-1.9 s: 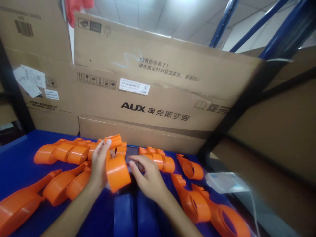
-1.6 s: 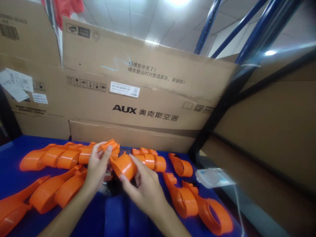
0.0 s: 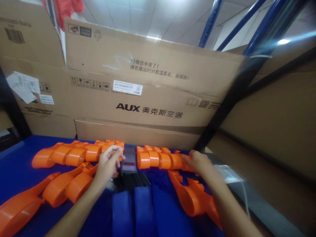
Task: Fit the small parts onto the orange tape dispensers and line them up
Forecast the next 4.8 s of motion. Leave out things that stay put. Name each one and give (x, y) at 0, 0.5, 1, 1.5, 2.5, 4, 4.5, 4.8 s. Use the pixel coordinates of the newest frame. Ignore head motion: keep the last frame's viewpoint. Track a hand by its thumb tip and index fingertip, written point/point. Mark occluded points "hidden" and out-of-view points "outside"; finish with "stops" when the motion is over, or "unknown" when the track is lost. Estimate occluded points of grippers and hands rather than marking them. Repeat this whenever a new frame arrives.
orange tape dispenser: (188, 163) (191, 144) (137, 154) (133, 175) (134, 184) hidden hidden (129, 183)
small black plastic piece: hidden hidden (130, 133) (135, 145) (136, 152) hidden hidden (134, 152)
thin metal cutter blade: hidden hidden hidden (135, 141) (137, 149) hidden hidden (135, 149)
left hand: (122, 148)/(122, 150) (123, 149)/(124, 151) (124, 148)/(126, 144) (130, 155)/(131, 150) (133, 158)/(134, 153) unknown
right hand: (183, 155)/(188, 158) (191, 141)/(199, 140) (139, 158)/(145, 154) (146, 153)/(145, 148) (143, 163)/(139, 165) (133, 176)/(131, 174) (134, 171)/(132, 171) (140, 161)/(142, 148)

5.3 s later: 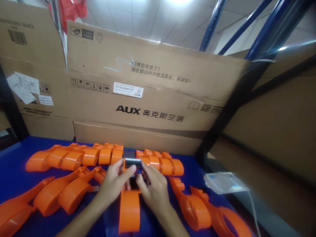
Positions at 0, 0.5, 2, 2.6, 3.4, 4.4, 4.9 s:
orange tape dispenser: (130, 203) (128, 203) (130, 204) (128, 207) (122, 205) (118, 195) (114, 185)
small black plastic piece: (132, 164) (130, 163) (129, 164) (131, 167) (128, 164) (140, 164) (134, 166)
thin metal cutter blade: (133, 160) (131, 159) (129, 160) (131, 163) (127, 159) (122, 154) (115, 148)
left hand: (135, 166)/(134, 167) (133, 164)/(133, 166) (133, 164)/(133, 165) (134, 166)/(136, 169) (129, 162)/(129, 166) (122, 153)/(126, 161) (115, 147)/(120, 149)
right hand: (141, 172)/(139, 161) (140, 172)/(138, 160) (139, 174)/(137, 160) (141, 174)/(137, 168) (163, 175)/(162, 175) (144, 170)/(142, 167) (130, 190)/(130, 188)

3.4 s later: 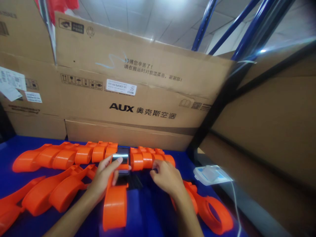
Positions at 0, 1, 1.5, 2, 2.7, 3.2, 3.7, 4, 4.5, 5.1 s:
orange tape dispenser: (115, 199) (111, 190) (107, 181) (107, 181) (103, 179) (101, 180) (99, 181) (111, 194) (117, 194) (107, 186)
small black plastic piece: (121, 160) (133, 160) (127, 162) (121, 164) hidden hidden hidden hidden hidden hidden
thin metal cutter blade: (120, 155) (115, 151) (109, 145) (108, 144) (105, 142) (103, 142) (101, 142) (118, 153) (127, 154) (142, 151)
left hand: (123, 157)/(122, 162) (115, 150)/(120, 157) (108, 144)/(114, 146) (107, 145)/(113, 148) (102, 142)/(110, 146) unknown
right hand: (156, 170)/(155, 169) (137, 165)/(135, 163) (123, 185)/(123, 183) (126, 181)/(123, 176) (125, 162)/(125, 154) (118, 162)/(118, 152) (112, 176)/(110, 171) (130, 158)/(127, 155) (133, 157)/(132, 157) (146, 151)/(146, 152)

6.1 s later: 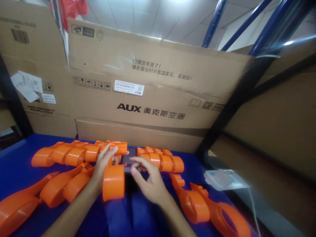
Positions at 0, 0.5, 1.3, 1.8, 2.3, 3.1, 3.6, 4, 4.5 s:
orange tape dispenser: (114, 176) (125, 161) (195, 169) (192, 171) stops
orange tape dispenser: (227, 217) (227, 217) (227, 217) (227, 217) (227, 225) (137, 168) (131, 180) (133, 188) (131, 194)
left hand: (118, 146)/(115, 149) (113, 144)/(114, 143) (121, 149)/(125, 151) (129, 155)/(131, 156) (132, 158)/(133, 161) (130, 155)/(134, 151) (129, 155)/(130, 150) (135, 160)/(136, 153) (135, 162)/(137, 154)
right hand: (132, 170)/(129, 159) (133, 176)/(134, 153) (195, 164)/(198, 160) (212, 185)/(215, 182) (215, 195)/(219, 202) (138, 165)/(143, 155) (144, 156)/(142, 155) (141, 162)/(137, 162) (142, 164)/(137, 170)

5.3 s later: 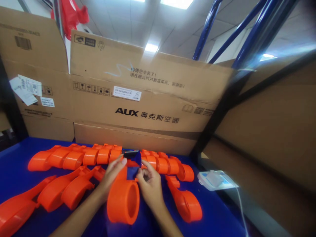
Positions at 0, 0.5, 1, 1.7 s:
orange tape dispenser: (123, 195) (111, 181) (119, 187) (132, 205)
left hand: (125, 158)/(128, 159) (113, 148)/(117, 159) (121, 155)/(121, 161) (136, 167)/(136, 168)
right hand: (139, 168)/(137, 163) (145, 182)/(142, 182) (144, 176)/(142, 177) (143, 173)/(142, 161)

